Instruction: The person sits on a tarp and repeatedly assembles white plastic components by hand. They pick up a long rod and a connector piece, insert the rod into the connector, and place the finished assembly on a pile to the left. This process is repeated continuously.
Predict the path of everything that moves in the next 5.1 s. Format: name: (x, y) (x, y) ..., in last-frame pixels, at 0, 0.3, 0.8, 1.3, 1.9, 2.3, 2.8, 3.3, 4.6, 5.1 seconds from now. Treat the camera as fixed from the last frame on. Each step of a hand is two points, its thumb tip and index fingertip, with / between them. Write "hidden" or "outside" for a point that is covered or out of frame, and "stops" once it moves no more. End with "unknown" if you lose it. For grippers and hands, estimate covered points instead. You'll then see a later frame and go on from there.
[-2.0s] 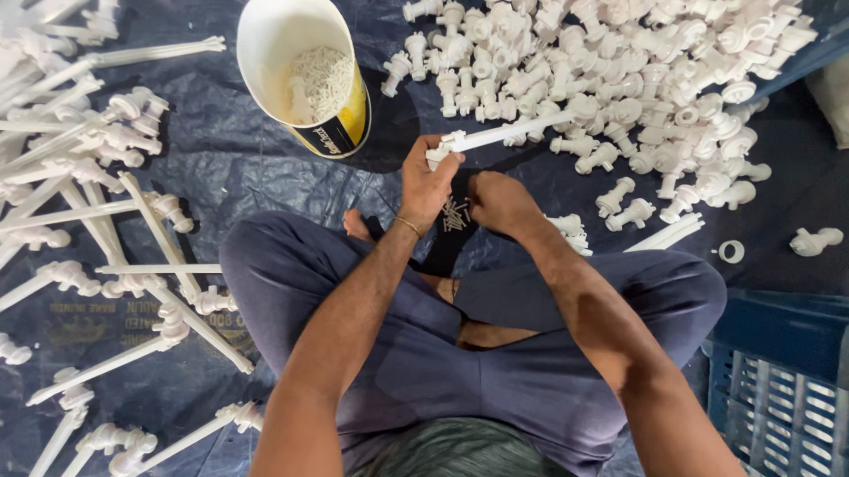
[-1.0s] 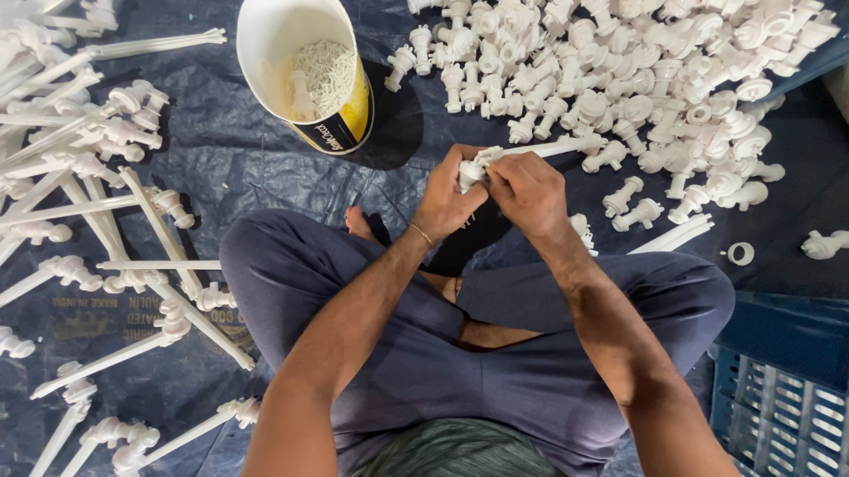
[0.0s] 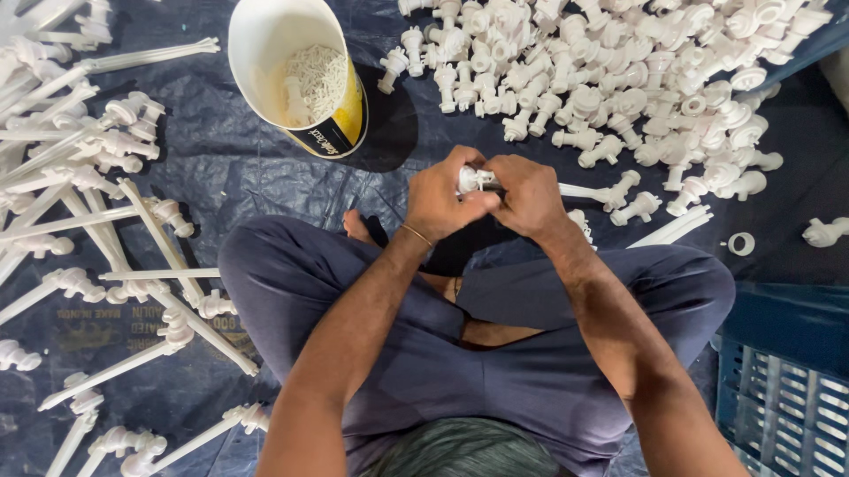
white rod with attached connector: (531, 187) (528, 188) (479, 149) (205, 185) hidden hidden hidden hidden hidden hidden
white plastic connector: hidden hidden hidden hidden hidden (499, 155) (479, 176) (473, 163) stops
long white plastic rod: (667, 228) (667, 228) (667, 228) (667, 228) (667, 228) (667, 228) (667, 228) (667, 228) (529, 165) (541, 177)
left hand: (494, 198)/(477, 161) (507, 205)/(480, 165) (431, 148)/(408, 133) (456, 152)/(441, 144) (473, 167)/(463, 159) (485, 179)/(469, 155) (479, 166)/(480, 166) (494, 174)/(481, 159) (473, 155)/(471, 135) (495, 178)/(484, 158)
right hand: (472, 192)/(485, 171) (465, 198)/(487, 184) (499, 175)/(518, 163) (519, 158)/(511, 153) (569, 165)/(583, 122) (515, 166)/(507, 141) (555, 222)/(576, 184) (661, 247)/(647, 228) (520, 170)/(523, 152) (508, 181)/(509, 156)

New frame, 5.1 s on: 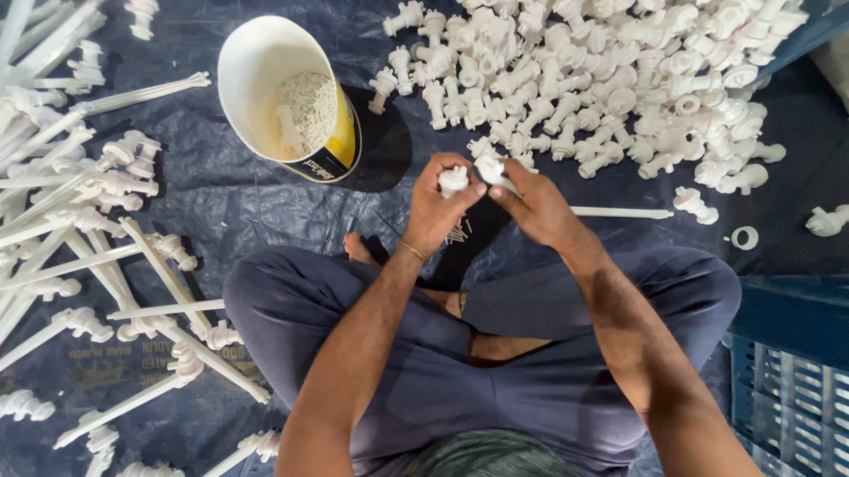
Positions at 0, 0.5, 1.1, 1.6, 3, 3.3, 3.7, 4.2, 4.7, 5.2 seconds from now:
white plastic connector: (452, 179) (463, 191) (468, 190) (463, 188) (414, 159) (422, 162) (422, 165) (436, 174) (444, 175) (450, 181)
long white plastic rod: (524, 186) (530, 201) (540, 201) (537, 202) (487, 133) (493, 139) (495, 142) (509, 155) (521, 159) (514, 157)
left hand: (480, 189)/(468, 170) (484, 195)/(482, 175) (488, 192)/(483, 186) (484, 191)/(479, 175) (431, 160)/(424, 155) (437, 163)/(431, 161) (439, 163)/(432, 161) (455, 178)/(449, 168) (469, 180)/(459, 170) (467, 186)/(456, 165)
right hand: (493, 191)/(493, 167) (476, 215)/(488, 185) (481, 204)/(497, 185) (476, 206)/(499, 182) (448, 221)/(458, 209) (457, 216)/(462, 210) (461, 221)/(465, 209) (478, 171)/(473, 157) (472, 172)/(474, 162) (465, 181)/(473, 177)

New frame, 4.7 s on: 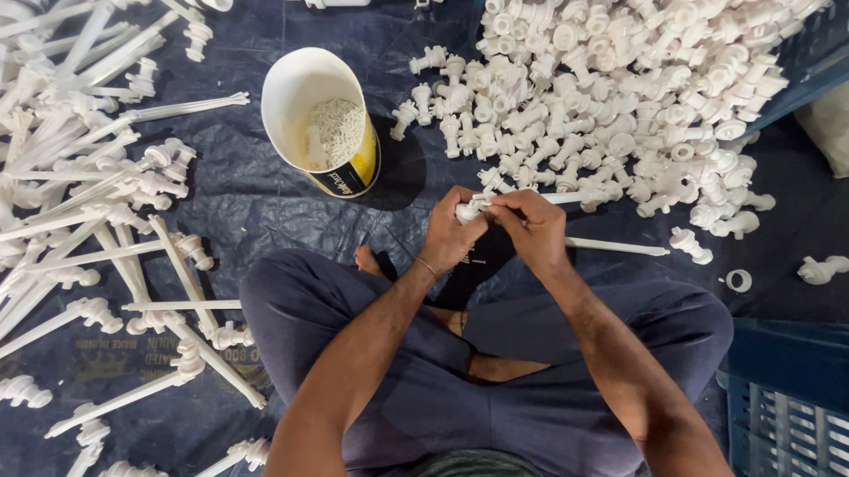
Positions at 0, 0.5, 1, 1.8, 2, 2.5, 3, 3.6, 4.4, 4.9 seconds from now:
white plastic connector: (468, 211) (473, 216) (472, 217) (484, 231) (484, 229) (613, 86) hidden hidden hidden hidden
long white plastic rod: (541, 200) (535, 198) (558, 209) (552, 243) (555, 244) (569, 180) hidden hidden hidden hidden
long white plastic rod: (608, 245) (608, 245) (608, 245) (608, 245) (608, 245) (608, 245) (608, 245) (589, 228) (531, 235) (552, 226)
white plastic connector: hidden hidden hidden hidden hidden hidden hidden (539, 179) (481, 225) (472, 206)
left hand: (491, 216)/(482, 207) (490, 222)/(480, 202) (492, 225)/(489, 214) (511, 237)/(488, 201) (511, 234)/(487, 201) (447, 177)/(428, 168) (459, 184)/(444, 172) (464, 189)/(455, 179) (482, 207)/(485, 202) (494, 208)/(487, 197)
right hand: (494, 209)/(497, 200) (488, 217)/(495, 214) (497, 229)/(505, 210) (484, 230)/(500, 233) (485, 229)/(492, 225) (546, 190)/(555, 165) (542, 244)/(552, 208) (527, 189)/(540, 170) (503, 222)/(500, 193) (503, 213)/(503, 186)

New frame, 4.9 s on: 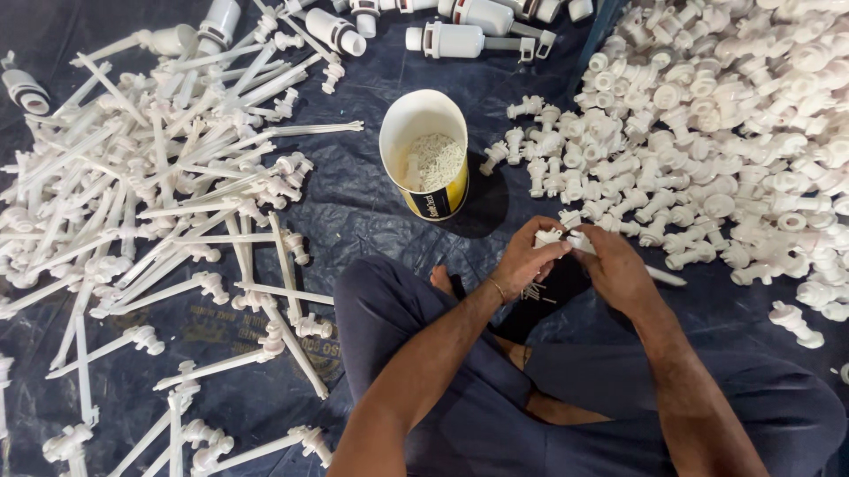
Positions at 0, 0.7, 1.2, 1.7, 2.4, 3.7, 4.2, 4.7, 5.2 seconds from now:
long white plastic rod: (626, 261) (631, 268) (640, 273) (644, 270) (609, 218) (615, 200) (614, 211) (643, 274) (635, 278)
white plastic connector: (547, 240) (556, 245) (554, 250) (555, 250) (533, 223) (557, 239) (559, 244) (559, 252) (556, 253)
left hand: (568, 245)/(563, 235) (572, 253)/(572, 243) (572, 253)/(569, 250) (569, 262)/(572, 251) (544, 229)/(543, 221) (568, 246)/(561, 219) (571, 260)/(566, 226) (579, 272)/(568, 245) (582, 259)/(567, 245)
right hand: (577, 251)/(581, 226) (562, 255)/(586, 240) (559, 259)/(589, 253) (559, 266)/(588, 250) (552, 301)/(558, 293) (572, 241)/(581, 241) (571, 242)/(579, 239) (564, 259)/(578, 248) (560, 253)/(582, 261)

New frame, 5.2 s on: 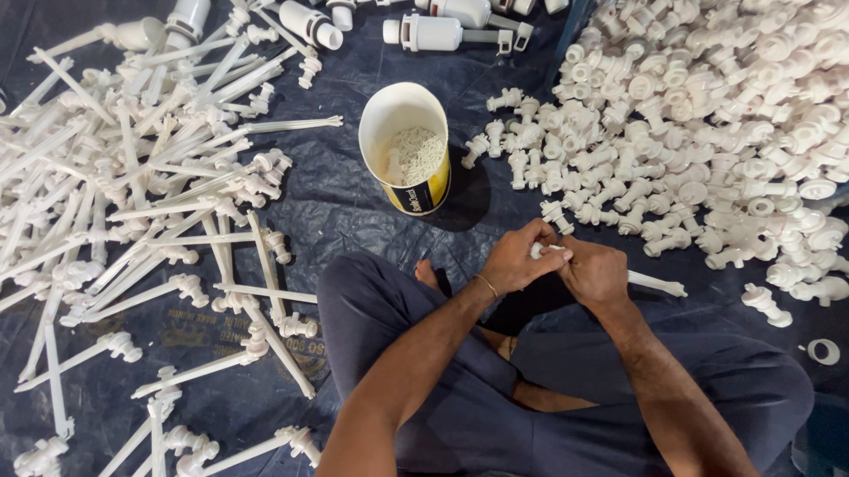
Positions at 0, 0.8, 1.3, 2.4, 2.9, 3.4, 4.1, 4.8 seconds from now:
long white plastic rod: (618, 274) (531, 198) hidden hidden hidden hidden hidden hidden
white plastic connector: (541, 250) (446, 142) hidden hidden hidden hidden hidden hidden
white plastic connector: (556, 216) (555, 221) (554, 224) (540, 229) (543, 233) (548, 221) (516, 205) (536, 225)
left hand: (567, 256)/(552, 242) (519, 207)/(503, 199) (531, 223)/(516, 211) (565, 239)/(539, 220) (570, 246)/(541, 224) (577, 228)/(551, 211) (544, 205)/(518, 194) (545, 209)/(536, 208)
right hand: (545, 250)/(566, 258) (595, 242)/(580, 220) (555, 248)/(554, 244) outside outside outside (622, 258)/(623, 235) (608, 229)/(628, 209)

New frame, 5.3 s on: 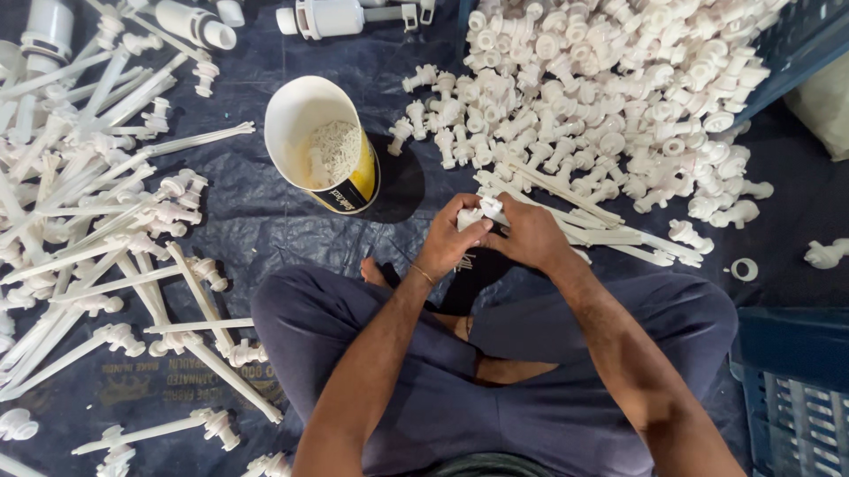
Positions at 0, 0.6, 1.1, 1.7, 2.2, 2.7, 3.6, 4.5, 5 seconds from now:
white plastic connector: (468, 219) (472, 221) (461, 213) (435, 205) (449, 214) (457, 220) (470, 227) (462, 227) (429, 74)
long white plastic rod: (533, 232) (532, 227) (532, 206) (501, 176) (510, 193) (512, 198) (532, 234) (520, 239) (503, 173)
left hand: (489, 222)/(486, 204) (489, 226)/(489, 218) (475, 213)/(472, 204) (452, 204)/(447, 198) (469, 214)/(463, 203) (474, 219)/(467, 203) (492, 242)/(473, 216) (482, 225)/(469, 207) (442, 199)/(426, 192)
right hand: (479, 240)/(497, 207) (482, 228)/(503, 217) (489, 230)/(501, 198) (473, 254)/(473, 248) (488, 215)/(486, 204) (474, 218)/(478, 208) (484, 233)/(488, 216) (484, 234)/(488, 222) (524, 209)/(502, 191)

